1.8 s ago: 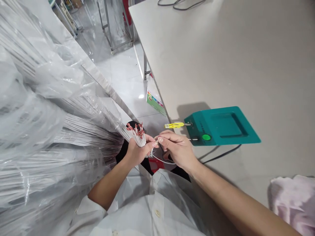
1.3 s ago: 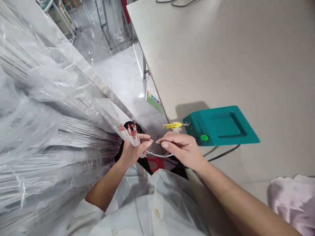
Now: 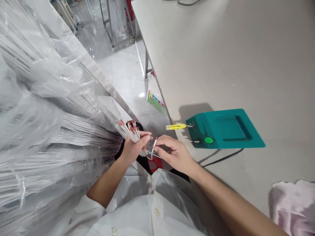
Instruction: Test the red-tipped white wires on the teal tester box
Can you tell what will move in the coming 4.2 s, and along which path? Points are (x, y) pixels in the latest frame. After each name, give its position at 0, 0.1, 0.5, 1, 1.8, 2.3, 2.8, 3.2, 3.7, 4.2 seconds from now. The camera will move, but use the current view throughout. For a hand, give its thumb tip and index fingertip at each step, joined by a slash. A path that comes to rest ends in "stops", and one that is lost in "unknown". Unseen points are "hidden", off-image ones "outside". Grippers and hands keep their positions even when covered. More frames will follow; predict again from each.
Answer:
bundle of red-tipped white wires: (133, 134) (139, 139) (131, 134) (143, 140) (140, 138) (139, 139) (139, 137) (139, 139) (142, 140) (138, 136)
left hand: (149, 137)/(151, 136) (153, 141)/(155, 141) (149, 135)/(150, 137) (159, 144)/(157, 148) (157, 141)/(156, 146) (156, 149)/(155, 152) (154, 145)/(155, 147) (155, 143)/(156, 143) (158, 143)/(158, 144) (155, 139)/(156, 141)
right hand: (156, 147)/(154, 149) (154, 149)/(152, 151) (154, 150)/(150, 147) (158, 142)/(157, 143) (164, 138)/(159, 136) (159, 148)/(158, 150) (157, 142)/(154, 142) (159, 137)/(158, 141) (163, 139)/(159, 140) (167, 142)/(161, 143)

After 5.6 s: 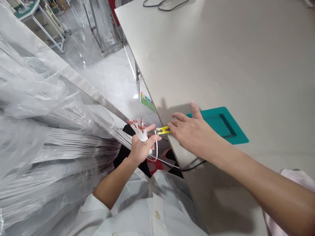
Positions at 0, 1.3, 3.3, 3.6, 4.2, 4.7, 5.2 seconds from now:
bundle of red-tipped white wires: (141, 133) (133, 139) (128, 141) (130, 137) (136, 139) (122, 135) (132, 139)
left hand: (157, 135)/(154, 125) (150, 141)/(148, 138) unknown
right hand: (179, 127)/(173, 133) (163, 143)/(158, 135) (128, 159)/(126, 155) (132, 158)/(128, 154) (141, 141)/(141, 144) (149, 141)/(148, 146) (147, 149)/(144, 153)

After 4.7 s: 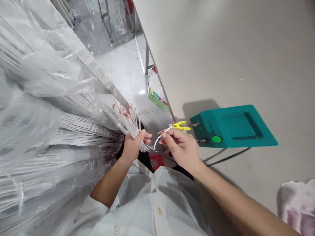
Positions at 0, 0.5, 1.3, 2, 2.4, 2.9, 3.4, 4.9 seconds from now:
bundle of red-tipped white wires: (132, 127) (143, 131) (142, 130) (148, 134) (135, 131) (134, 131) (138, 133) (140, 134)
left hand: (146, 131)/(148, 136) (157, 138)/(158, 138) (157, 138)/(156, 139) (159, 146)/(159, 146) (151, 141)/(150, 143) (151, 139)/(151, 141) (154, 140)/(154, 142) (157, 142)/(157, 142)
right hand: (162, 134)/(160, 140) (158, 142)/(154, 146) (170, 135)/(166, 135) (164, 143)/(160, 147) (154, 139)/(152, 140) (152, 135)/(151, 137) (158, 141)/(155, 138) (162, 141)/(158, 140)

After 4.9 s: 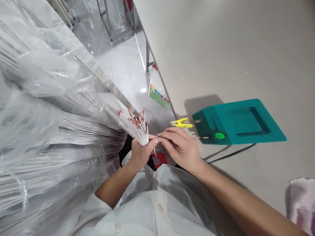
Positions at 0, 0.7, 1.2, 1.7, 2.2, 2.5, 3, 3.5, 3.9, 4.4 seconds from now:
bundle of red-tipped white wires: (141, 132) (138, 132) (140, 134) (140, 132) (141, 132) (140, 133) (141, 133) (141, 133) (146, 136) (146, 138)
left hand: (158, 139)/(158, 140) (155, 137)/(156, 139) (158, 141)/(157, 141) (156, 142)/(157, 143) (157, 143)/(157, 145) (156, 142)/(157, 143) (156, 141)/(158, 143) (156, 142)/(155, 137) (161, 146)/(161, 135) (162, 147)/(163, 138)
right hand: (163, 138)/(159, 137) (165, 138)/(162, 133) (162, 138)/(160, 140) (162, 137)/(158, 141) (158, 139)/(157, 143) (162, 139)/(158, 143) (161, 139)/(158, 139) (165, 140)/(162, 139) (165, 141)/(162, 145) (164, 142)/(166, 147)

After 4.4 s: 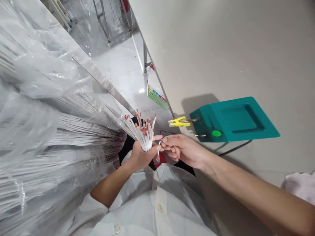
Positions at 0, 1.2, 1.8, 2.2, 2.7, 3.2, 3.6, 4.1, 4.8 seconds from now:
bundle of red-tipped white wires: (145, 138) (147, 119) (153, 121) (149, 122) (137, 129) (138, 130) (140, 131) (144, 134) (145, 122)
left hand: (160, 146)/(161, 137) (166, 126)/(163, 118) (170, 128)/(166, 120) (165, 131)/(161, 122) (154, 138)/(155, 136) (156, 140)/(157, 138) (157, 141)/(159, 139) (161, 142)/(160, 142) (165, 130)/(162, 120)
right hand: (162, 141)/(165, 146) (188, 120)/(187, 123) (182, 123)/(180, 116) (177, 128)/(178, 114) (165, 140)/(159, 137) (161, 138)/(157, 135) (169, 139)/(162, 139) (158, 139)/(162, 143) (185, 121)/(183, 120)

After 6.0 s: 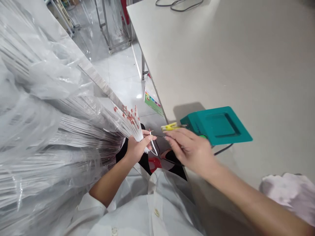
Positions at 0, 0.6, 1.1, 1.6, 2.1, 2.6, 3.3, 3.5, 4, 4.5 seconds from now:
bundle of red-tipped white wires: (135, 129) (137, 134) (136, 133) (143, 134) (139, 136) (144, 137) (135, 132) (140, 135) (138, 138) (131, 137)
left hand: (152, 137)/(150, 133) (151, 146)/(152, 147) (151, 145)/(153, 145) (157, 144)/(157, 148) (154, 140)/(156, 139) (158, 146)/(158, 149) (149, 140)/(150, 143) (154, 144)/(153, 148) (155, 147)/(155, 151) (150, 144)/(151, 145)
right hand: (169, 137)/(163, 133) (154, 143)/(153, 146) (165, 141)/(161, 144) (157, 140)/(157, 144) (155, 144)/(152, 149) (159, 142)/(159, 144) (163, 148)/(157, 147) (166, 139)/(160, 138) (156, 145)/(155, 147) (152, 140)/(151, 142)

